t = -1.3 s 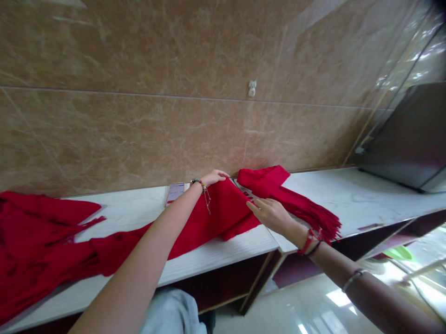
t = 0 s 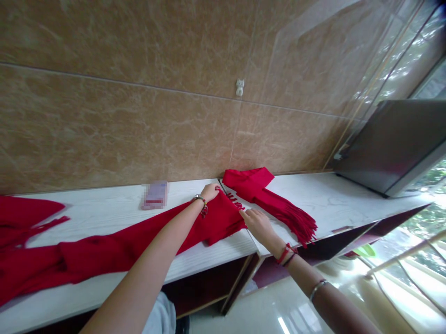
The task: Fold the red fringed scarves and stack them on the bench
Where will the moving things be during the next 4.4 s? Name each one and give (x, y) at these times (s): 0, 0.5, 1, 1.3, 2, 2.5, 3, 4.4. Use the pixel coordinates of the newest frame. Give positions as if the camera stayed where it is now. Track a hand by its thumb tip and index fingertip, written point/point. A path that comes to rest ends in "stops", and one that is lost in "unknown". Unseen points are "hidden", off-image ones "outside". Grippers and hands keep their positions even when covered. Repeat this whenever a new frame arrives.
red fringed scarf: (143, 238) (141, 238) (141, 237) (140, 238) (95, 252) (82, 250) (77, 249) (89, 251)
left hand: (218, 193)/(222, 190) (226, 204)/(228, 199) (228, 214)/(231, 204) (224, 210)/(227, 201) (161, 232)/(164, 218) (129, 232)/(137, 218) (126, 233)/(153, 223) unknown
right hand: (246, 220)/(240, 216) (245, 225)/(241, 226) (246, 233)/(240, 231) (233, 220)/(228, 213) (201, 221)/(203, 208) (203, 219)/(205, 207) (218, 235)/(214, 220) (234, 244)/(224, 241)

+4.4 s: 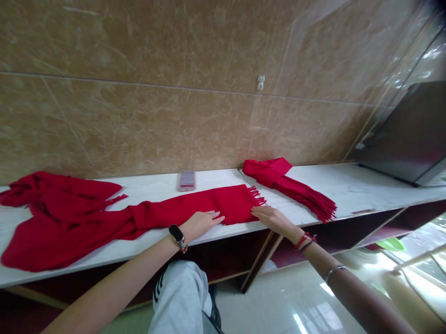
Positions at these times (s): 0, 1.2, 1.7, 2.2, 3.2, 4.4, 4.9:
red fringed scarf: (150, 215) (154, 216) (157, 214) (165, 213) (159, 211) (158, 208) (164, 206)

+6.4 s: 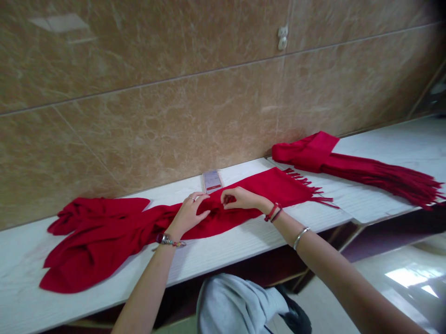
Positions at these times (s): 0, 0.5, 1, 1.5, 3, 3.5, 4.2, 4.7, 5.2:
red fringed scarf: (171, 216) (174, 218) (176, 218) (181, 219) (180, 220) (181, 221) (182, 220) (186, 219) (186, 218)
left hand: (206, 210)/(211, 200) (222, 228)/(225, 215) (214, 219)/(228, 205) (253, 215)/(249, 203) (248, 210)/(248, 206) (250, 215)/(250, 212) (241, 202)/(247, 198) (243, 199)/(244, 191) (246, 204)/(238, 193)
right hand: (225, 208)/(222, 206) (257, 218)/(247, 213) (261, 213)/(249, 206) (262, 202)/(257, 202) (257, 201)/(256, 203) (258, 206)/(253, 208) (263, 209)/(254, 212) (264, 210)/(257, 215) (260, 208)/(257, 212)

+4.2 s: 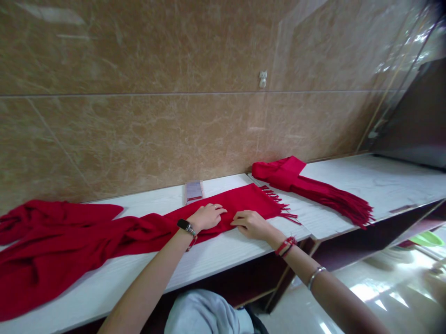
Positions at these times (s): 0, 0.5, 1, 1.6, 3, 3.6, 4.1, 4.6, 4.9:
red fringed scarf: (157, 232) (162, 231) (162, 230) (165, 231) (173, 231) (174, 229) (173, 232) (169, 234) (164, 235)
left hand: (219, 215)/(225, 212) (222, 213)/(224, 204) (225, 217)/(218, 206) (224, 218)/(213, 205) (149, 234)/(157, 218) (148, 246)/(167, 231) (134, 235)/(128, 217) (89, 245)/(101, 232) (88, 267)/(95, 236)
right hand: (238, 224)/(230, 226) (240, 225)/(233, 229) (236, 222)/(233, 226) (228, 204)/(223, 198) (223, 208)/(218, 201) (223, 207)/(219, 201) (225, 208)/(219, 202) (220, 208)/(213, 204) (180, 251)/(168, 237)

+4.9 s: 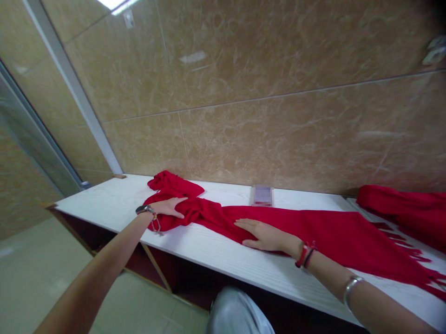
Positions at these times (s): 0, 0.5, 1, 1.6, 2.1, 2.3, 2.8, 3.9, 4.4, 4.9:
red fringed scarf: (230, 222) (225, 217) (225, 222) (220, 217) (221, 226) (222, 223) (226, 223) (241, 223) stops
left hand: (183, 218)/(189, 200) (163, 177)/(170, 176) (166, 202)/(168, 196) (161, 162)/(163, 160) (160, 187)/(163, 178) (171, 199)/(176, 195) (176, 215)/(177, 210) (238, 235)/(241, 221) (238, 234)/(242, 221) (233, 230)/(238, 219)

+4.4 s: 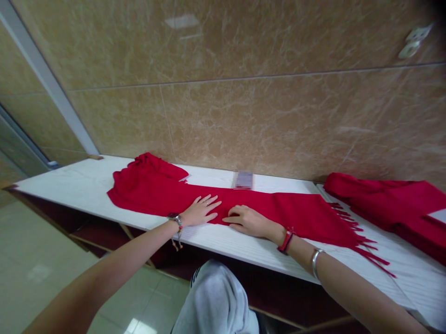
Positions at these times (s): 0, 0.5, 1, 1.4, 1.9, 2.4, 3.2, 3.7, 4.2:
left hand: (217, 215)/(222, 203) (212, 211)/(218, 201) (220, 201)/(222, 193) (221, 201)/(221, 192) (222, 201)/(221, 191) (222, 200)/(222, 191) (221, 200)/(222, 192) (222, 200)/(223, 192) (224, 206)/(228, 193)
right hand: (230, 226)/(221, 222) (230, 225)/(222, 214) (239, 215)/(235, 202) (240, 215)/(237, 202) unknown

